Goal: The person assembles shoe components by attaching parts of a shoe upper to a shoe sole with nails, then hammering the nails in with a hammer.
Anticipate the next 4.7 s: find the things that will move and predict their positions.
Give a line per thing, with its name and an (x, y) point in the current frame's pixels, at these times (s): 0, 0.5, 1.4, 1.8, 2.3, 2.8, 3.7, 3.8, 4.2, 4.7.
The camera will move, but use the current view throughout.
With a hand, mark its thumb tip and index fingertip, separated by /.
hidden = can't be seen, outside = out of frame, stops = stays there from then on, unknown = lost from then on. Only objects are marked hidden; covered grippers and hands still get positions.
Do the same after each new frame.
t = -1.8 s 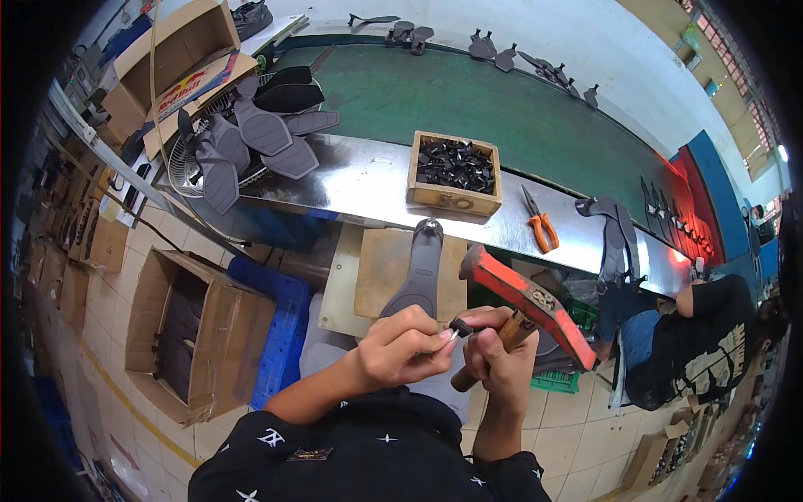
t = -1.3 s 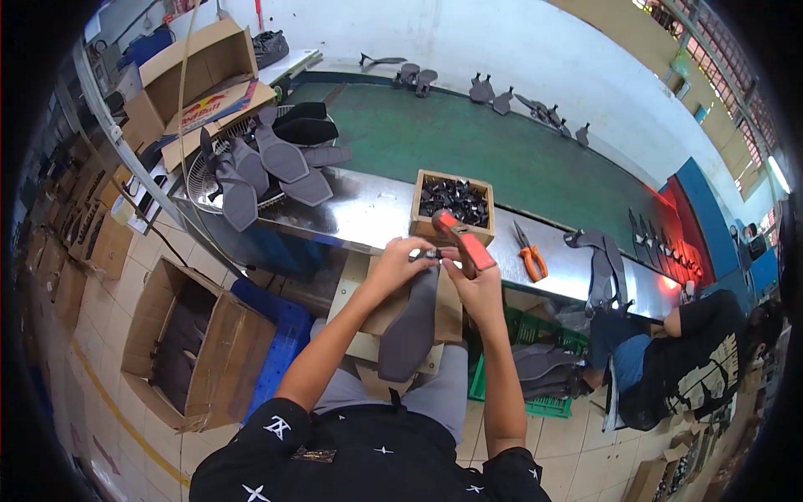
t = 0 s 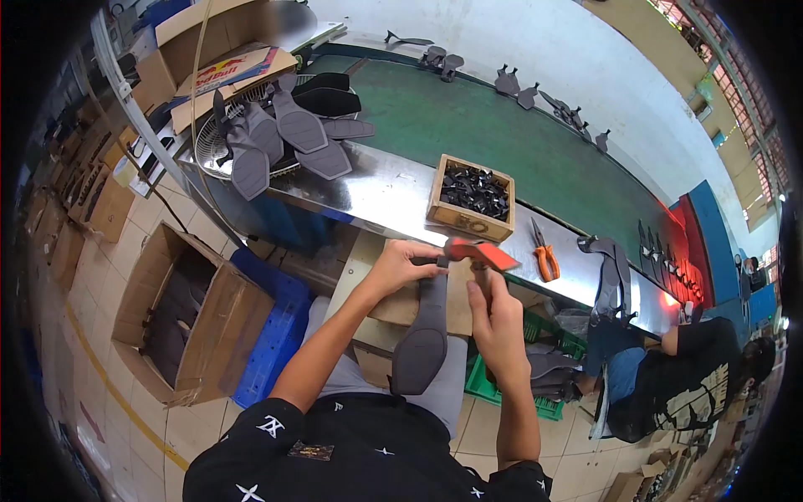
red-headed hammer with wooden handle: (481, 266) (466, 270) (423, 296) (425, 309) (425, 309) (425, 309) (474, 295) (510, 281) (579, 310) (622, 372)
gray heeled shoe sole: (425, 329) (426, 330) (403, 413) (389, 457) (384, 471) (397, 473) (408, 411) (414, 380) (440, 326) (440, 328)
small black heel tip with nail: (442, 261) (440, 287) (436, 360) (454, 426) (459, 450) (468, 445) (436, 356) (441, 308) (437, 267) (437, 267)
left hand: (439, 273)/(445, 256) (438, 286)/(420, 216) (427, 384)/(405, 383) (427, 445)/(437, 453) (426, 467)/(433, 473) (439, 463)/(439, 471) (430, 372)/(437, 373) (436, 326)/(446, 319) (431, 281)/(431, 255) (434, 293)/(426, 252)
right hand: (470, 289)/(474, 281) (477, 292)/(476, 276) (435, 313)/(436, 280) (449, 437)/(438, 409) (454, 467)/(447, 432) (472, 456)/(454, 431) (471, 323)/(486, 300) (489, 322)/(491, 307) (538, 358)/(544, 321) (511, 345)/(510, 336)

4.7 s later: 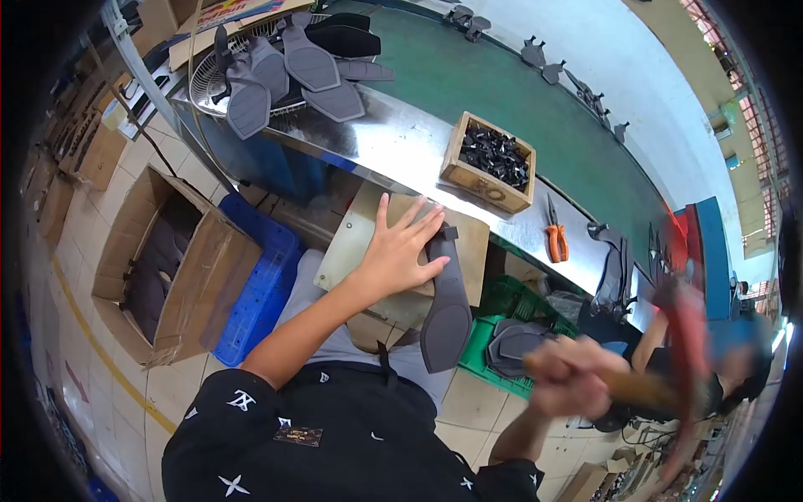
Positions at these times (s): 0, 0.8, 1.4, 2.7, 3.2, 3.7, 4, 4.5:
red-headed hammer with wooden handle: (652, 387) (422, 270) stops
orange-handled pliers: (555, 233) (555, 233) (540, 269) (504, 386) (503, 391) (513, 385) (552, 283) (556, 239)
gray heeled shoe sole: (447, 301) (410, 449) (428, 433) (424, 433) (418, 426) (405, 431) (408, 430) (419, 428)
small black heel tip with nail: (450, 232) (440, 384) (459, 370) (449, 369) (440, 362) (434, 369) (434, 364) (446, 362)
left hand: (444, 260)/(440, 214) (428, 413)/(404, 413) (446, 397)/(453, 395) (435, 397)/(433, 396) (430, 387)/(433, 393) (421, 391)/(423, 402) (426, 388)/(431, 404) (438, 386)/(441, 405)
right hand: (537, 337)/(536, 326) (504, 260)/(513, 244) (547, 281)/(525, 268) (521, 423)/(510, 404) (490, 426)/(508, 408) (510, 419)/(522, 404) (549, 291)/(554, 299) (501, 320)/(465, 304)

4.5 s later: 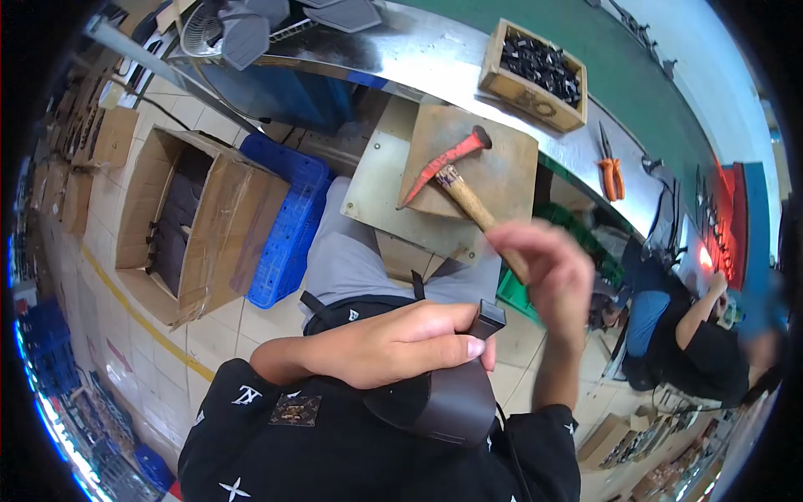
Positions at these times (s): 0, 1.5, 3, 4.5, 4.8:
red-headed hammer with wooden handle: (459, 190) (459, 190) (459, 190) (459, 190) (483, 218)
gray heeled shoe sole: (452, 399) (461, 413) (619, 279) hidden hidden
gray heeled shoe sole: hidden hidden hidden (576, 238) (457, 250)
small black heel tip with nail: (492, 314) (499, 331) hidden hidden hidden
left hand: (480, 348)/(482, 367) (492, 358)/(494, 390) (617, 279)/(628, 239) (608, 169)/(658, 107) (507, 110)/(498, 71)
right hand: (564, 261)/(517, 235) (525, 348)/(492, 317) (635, 308)/(635, 280) (543, 227)/(609, 177) (502, 269)/(533, 261)

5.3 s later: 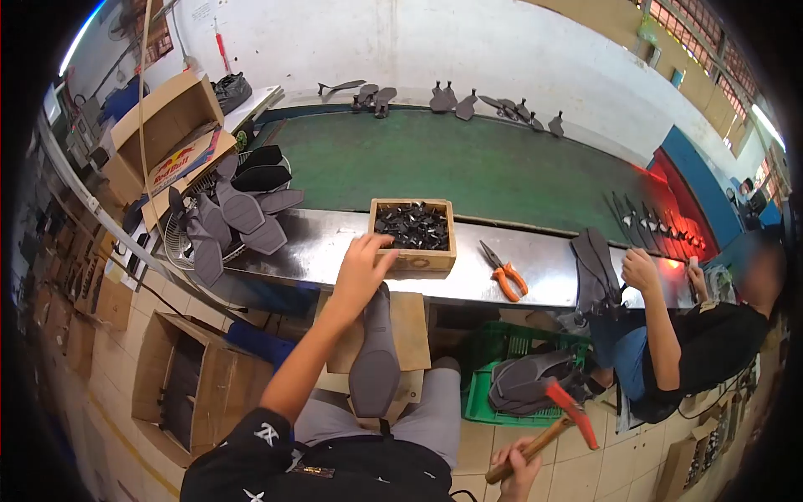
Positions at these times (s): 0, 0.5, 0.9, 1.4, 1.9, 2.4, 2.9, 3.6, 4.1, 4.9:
red-headed hammer with wooden handle: (555, 429) (537, 378) (502, 368) (464, 359) (401, 272) (363, 307) (413, 312) (391, 325) (432, 312) (374, 352)
gray heeled shoe sole: (376, 354) (376, 354) (376, 354) (376, 354) (372, 369) (369, 377) (368, 375) (369, 377) (364, 385) (274, 477)
small black heel tip with nail: hidden (414, 241) (398, 373) (385, 355) (372, 303) (371, 305) (370, 307) (370, 318) (369, 326) (338, 466)
left hand: (398, 256)/(390, 241) (407, 243)/(409, 242) (378, 377)/(388, 359) (368, 348)/(385, 342) (373, 313)/(371, 298) (372, 321)/(369, 305) (370, 319)/(370, 301) (379, 334)/(339, 270) (366, 342)/(371, 325) (317, 481)/(339, 484)
right hand: (519, 438)/(516, 435) (496, 387)/(494, 375) (410, 386)/(417, 356) (383, 366)/(392, 352) (378, 306)/(381, 299) (380, 316)/(371, 304) (393, 355)/(398, 328) (392, 360)/(396, 341) (405, 352)/(408, 327) (329, 476)/(332, 450)

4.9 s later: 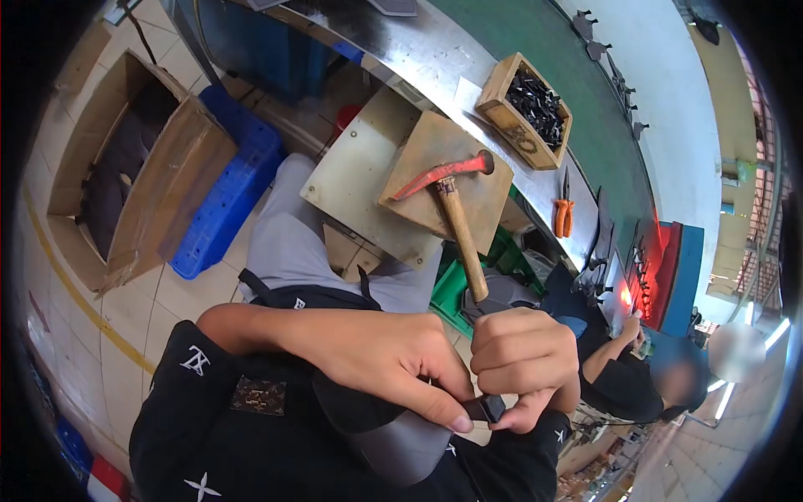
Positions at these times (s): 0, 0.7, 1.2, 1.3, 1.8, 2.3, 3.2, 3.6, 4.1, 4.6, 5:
red-headed hammer with wooden handle: (453, 207) (453, 207) (453, 207) (453, 207) (453, 207) (453, 207) (508, 346) (544, 326) (622, 330) (605, 245) (531, 160)
gray heeled shoe sole: (395, 439) (487, 375) (520, 307) (518, 304) stops
gray heeled shoe sole: hidden hidden (651, 301) (651, 301) (639, 274) (672, 305) (511, 228) (511, 228) (511, 228) (452, 212) (428, 238)
small black heel tip with nail: (493, 407) (512, 314) hidden hidden hidden hidden hidden hidden hidden hidden hidden
small black heel tip with nail: hidden hidden hidden hidden hidden hidden hidden (621, 152) (593, 312) (559, 228) (492, 164)
left hand: (453, 429)/(455, 421) (523, 345)/(536, 316) (541, 336)/(580, 296) (539, 323)/(575, 283) (553, 282)/(571, 250) (595, 269)/(653, 189) (578, 116)/(576, 104) (617, 150)/(615, 141) (575, 316)/(606, 314) (526, 183)/(534, 150) (481, 181)/(483, 160)
right hand: (487, 425)/(478, 378) (521, 366)/(502, 305) (532, 313)/(535, 316) (529, 309)/(539, 318) (630, 274)/(631, 279) (590, 298)/(636, 285) (489, 348)/(484, 347) (532, 323)/(527, 312) (587, 332)/(590, 300) (558, 241)/(563, 227) (505, 177)/(511, 166)

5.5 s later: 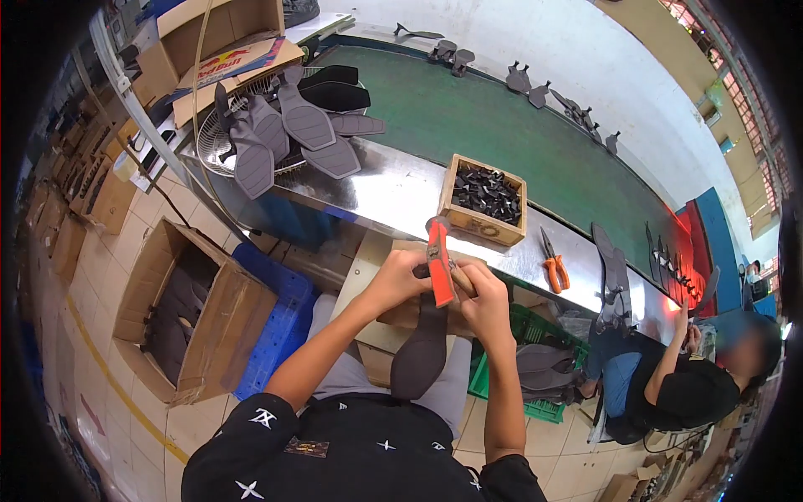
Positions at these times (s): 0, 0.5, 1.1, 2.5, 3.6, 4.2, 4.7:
red-headed hammer with wooden handle: (445, 266) (490, 278) (588, 339) (448, 308) (448, 308) (448, 308) (510, 358)
gray heeled shoe sole: (424, 341) (424, 341) (424, 340) (385, 477) (625, 283) hidden hidden
gray heeled shoe sole: hidden hidden hidden hidden (250, 133) (490, 308) (427, 307)
small black heel tip with nail: (447, 268) (447, 271) (446, 273) (432, 441) hidden hidden hidden
left hand: (436, 282)/(438, 263) (445, 282)/(449, 269) (441, 295)/(430, 234) (405, 463)/(416, 460) (262, 156)/(236, 144) (485, 296)/(510, 255) (462, 262)/(445, 207)
right hand: (457, 284)/(455, 268) (484, 313)/(495, 281) (502, 341)/(514, 306) (421, 459)/(422, 422) (629, 295)/(637, 299) (539, 327)/(536, 281) (507, 390)/(516, 374)

